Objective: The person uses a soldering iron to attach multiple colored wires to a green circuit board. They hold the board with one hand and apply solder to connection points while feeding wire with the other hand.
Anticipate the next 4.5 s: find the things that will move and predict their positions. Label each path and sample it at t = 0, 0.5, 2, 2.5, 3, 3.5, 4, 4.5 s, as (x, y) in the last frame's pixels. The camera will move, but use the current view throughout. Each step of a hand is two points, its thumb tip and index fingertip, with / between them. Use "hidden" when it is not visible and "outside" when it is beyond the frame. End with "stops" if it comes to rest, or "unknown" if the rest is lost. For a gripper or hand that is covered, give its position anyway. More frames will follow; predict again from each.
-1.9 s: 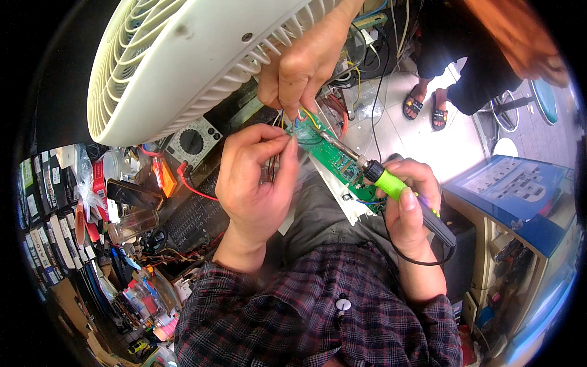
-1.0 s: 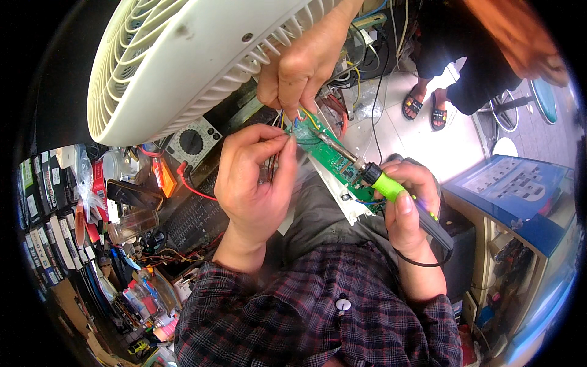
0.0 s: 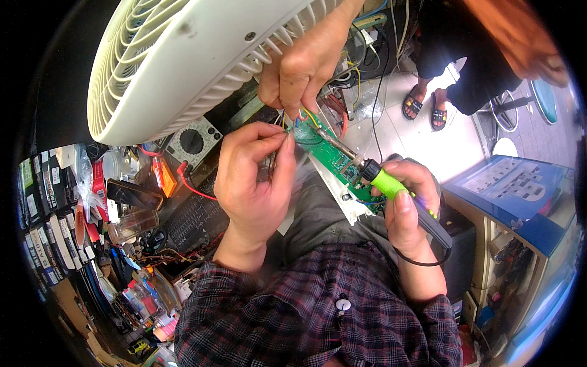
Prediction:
right hand: (396, 196)/(388, 166) (403, 198)/(394, 167) (388, 205)/(385, 173) (389, 203)/(386, 173) (398, 206)/(391, 176) (404, 198)/(391, 169) (403, 192)/(386, 163) (399, 190)/(381, 163)

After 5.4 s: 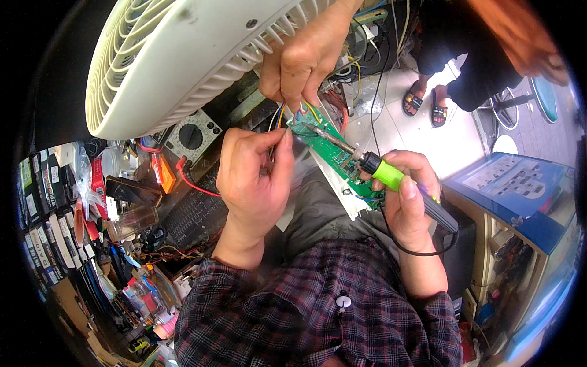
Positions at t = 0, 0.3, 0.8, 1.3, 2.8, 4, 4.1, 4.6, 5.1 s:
right hand: (406, 183)/(387, 154) (408, 182)/(389, 153) (400, 184)/(384, 156) (405, 182)/(386, 155) (409, 195)/(393, 167) unknown

